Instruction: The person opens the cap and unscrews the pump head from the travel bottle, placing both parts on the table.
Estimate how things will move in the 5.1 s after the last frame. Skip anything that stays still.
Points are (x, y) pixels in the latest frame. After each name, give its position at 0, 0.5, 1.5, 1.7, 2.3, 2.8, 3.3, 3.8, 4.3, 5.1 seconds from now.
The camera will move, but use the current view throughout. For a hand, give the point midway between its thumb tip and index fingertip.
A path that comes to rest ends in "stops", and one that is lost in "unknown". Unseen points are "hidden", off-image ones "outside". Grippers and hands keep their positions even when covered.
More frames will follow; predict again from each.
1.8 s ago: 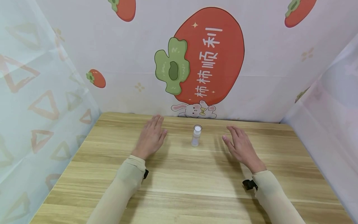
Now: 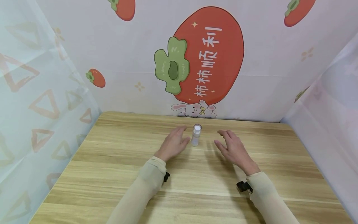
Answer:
small clear travel bottle: (195, 141) (195, 141) (195, 140) (195, 140) (195, 139) (192, 136) (189, 136) (189, 138) (190, 140) (190, 141)
clear plastic cap: (197, 129) (197, 129) (197, 129) (197, 129) (197, 129) (197, 127) (199, 128) (200, 133) (202, 139) (203, 142)
white pump head: (197, 131) (197, 131) (197, 131) (197, 131) (196, 131) (196, 129) (197, 130) (198, 134) (200, 139) (201, 142)
left hand: (186, 133) (190, 134) (195, 135) (195, 136) (196, 136) (195, 134) (194, 134) (193, 137) (193, 141) (192, 142)
right hand: (214, 137) (212, 138) (209, 139) (209, 140) (209, 140) (209, 140) (208, 139) (206, 139) (202, 140) (198, 145)

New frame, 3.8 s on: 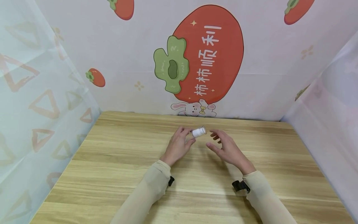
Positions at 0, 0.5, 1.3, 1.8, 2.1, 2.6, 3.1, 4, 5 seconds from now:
small clear travel bottle: (189, 137) (190, 139) (190, 140) (190, 140) (191, 140) (191, 139) (191, 139) (190, 138) (180, 137)
clear plastic cap: (200, 132) (202, 138) (202, 141) (203, 140) (203, 140) (204, 139) (204, 138) (205, 139) (208, 137)
white pump head: (198, 133) (200, 138) (201, 141) (201, 140) (201, 140) (201, 139) (201, 138) (200, 138) (190, 135)
left hand: (192, 136) (193, 140) (192, 141) (193, 141) (193, 141) (194, 140) (194, 140) (192, 140) (181, 138)
right hand: (206, 138) (202, 139) (198, 144) (199, 142) (199, 142) (200, 141) (200, 141) (200, 141) (203, 139)

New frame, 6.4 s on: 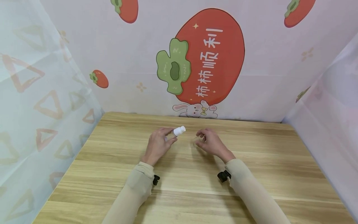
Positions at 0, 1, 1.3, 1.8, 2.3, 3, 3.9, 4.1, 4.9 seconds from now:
small clear travel bottle: (169, 136) (170, 137) (170, 137) (172, 137) (176, 139) (181, 142) (190, 141) stops
white pump head: (179, 131) (180, 131) (180, 131) (182, 131) (186, 134) (192, 139) (200, 141) (201, 142) (202, 142)
left hand: (173, 135) (174, 135) (174, 136) (175, 136) (179, 138) (185, 142) (191, 142) stops
right hand: (193, 140) (190, 139) (189, 138) (189, 136) (192, 135) (200, 139) (199, 145) (198, 145) (197, 143)

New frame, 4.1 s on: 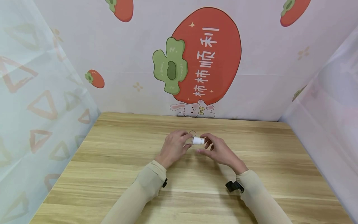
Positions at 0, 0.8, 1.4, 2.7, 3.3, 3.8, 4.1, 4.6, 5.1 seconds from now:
left hand: (190, 141) (191, 141) (192, 143) (193, 147) (193, 149) (193, 150) (193, 149) (192, 147) (192, 145)

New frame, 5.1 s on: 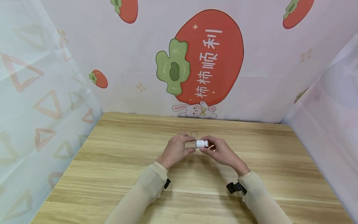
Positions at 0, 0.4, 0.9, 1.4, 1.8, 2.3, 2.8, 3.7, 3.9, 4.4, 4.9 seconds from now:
small clear travel bottle: (190, 145) (190, 146) (190, 146) (191, 146) (190, 146) (187, 146) (185, 144) stops
white pump head: (202, 144) (202, 145) (202, 145) (203, 145) (205, 144) (208, 143) (211, 143) (214, 139) stops
left hand: (193, 146) (193, 147) (194, 148) (194, 149) (192, 148) (189, 147) (186, 147) stops
right hand: (197, 147) (196, 146) (196, 146) (197, 145) (199, 145) (202, 144) (205, 143) (208, 139) stops

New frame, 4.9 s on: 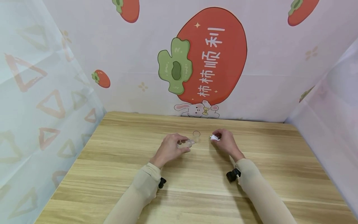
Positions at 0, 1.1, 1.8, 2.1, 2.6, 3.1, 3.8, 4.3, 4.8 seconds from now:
small clear travel bottle: (185, 144) (185, 144) (181, 141) (179, 139) (176, 136) (176, 135) stops
left hand: (187, 146) (186, 145) (183, 141) (181, 139) (178, 136) (176, 135) stops
right hand: (211, 138) (212, 138) (214, 138) (215, 139) (215, 141) (215, 143) stops

